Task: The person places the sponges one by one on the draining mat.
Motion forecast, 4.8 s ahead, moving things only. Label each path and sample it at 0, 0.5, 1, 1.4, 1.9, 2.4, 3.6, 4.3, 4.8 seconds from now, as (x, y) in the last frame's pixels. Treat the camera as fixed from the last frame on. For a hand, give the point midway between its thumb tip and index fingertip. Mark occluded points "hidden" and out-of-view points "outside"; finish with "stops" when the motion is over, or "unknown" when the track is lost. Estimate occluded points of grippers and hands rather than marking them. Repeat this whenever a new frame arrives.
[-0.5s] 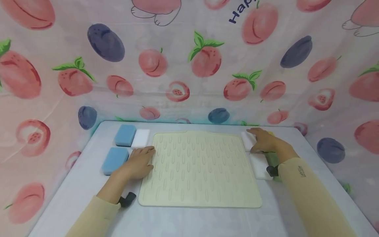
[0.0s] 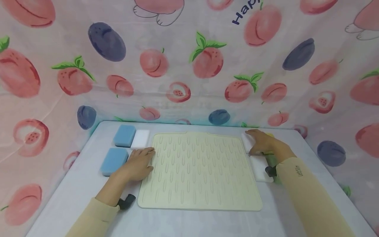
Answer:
white sponge: (250, 142) (249, 142) (249, 142) (249, 143) (248, 142) (245, 143) (236, 146) (231, 146) (231, 146)
right hand: (247, 142) (246, 143) (246, 142) (246, 141) (246, 141) (243, 142) (233, 146) (229, 146) (228, 146)

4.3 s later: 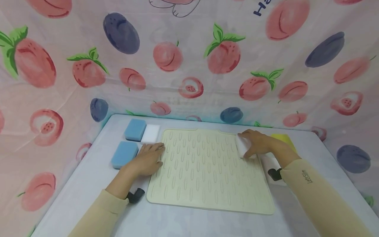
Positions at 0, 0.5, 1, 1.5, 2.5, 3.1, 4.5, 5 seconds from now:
right hand: (241, 146) (240, 146) (241, 145) (242, 145) (253, 141) (262, 140) (275, 143) (276, 144)

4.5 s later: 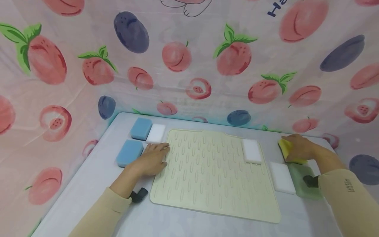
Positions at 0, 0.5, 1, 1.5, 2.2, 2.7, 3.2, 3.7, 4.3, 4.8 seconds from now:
yellow sponge: (292, 151) (292, 150) (292, 151) (291, 150) (293, 149) (292, 149) (287, 148) (280, 147) (272, 146) (265, 145)
right hand: (284, 149) (285, 149) (285, 150) (284, 149) (285, 148) (283, 147) (277, 146) (270, 145) (262, 144) (255, 144)

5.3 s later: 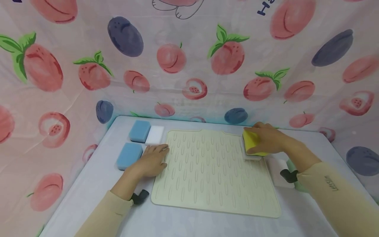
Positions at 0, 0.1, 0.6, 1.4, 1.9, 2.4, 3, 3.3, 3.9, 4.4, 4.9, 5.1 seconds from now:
yellow sponge: (255, 142) (253, 142) (247, 142) (239, 142) (235, 143) (233, 145) stops
right hand: (245, 141) (244, 141) (238, 141) (231, 140) (227, 141) (225, 143) (223, 145) (223, 145) (223, 145) (224, 144) (226, 144) (228, 144)

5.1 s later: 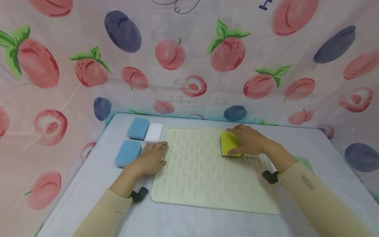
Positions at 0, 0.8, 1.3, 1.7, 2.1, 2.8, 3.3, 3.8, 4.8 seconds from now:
right hand: (227, 142) (238, 143) (245, 144) (250, 146) (254, 150) (262, 159) (267, 165) (271, 168) (271, 169)

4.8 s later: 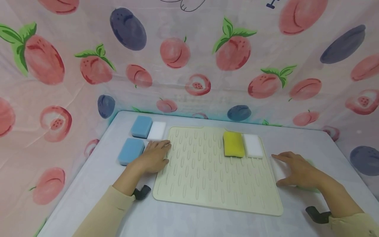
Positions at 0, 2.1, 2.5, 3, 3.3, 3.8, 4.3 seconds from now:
white sponge: (282, 170) (278, 172) (275, 172) (270, 172) (267, 173) (264, 173) (262, 174)
right hand: (274, 170) (268, 172) (265, 172) (260, 172) (258, 172) (254, 172) (252, 174)

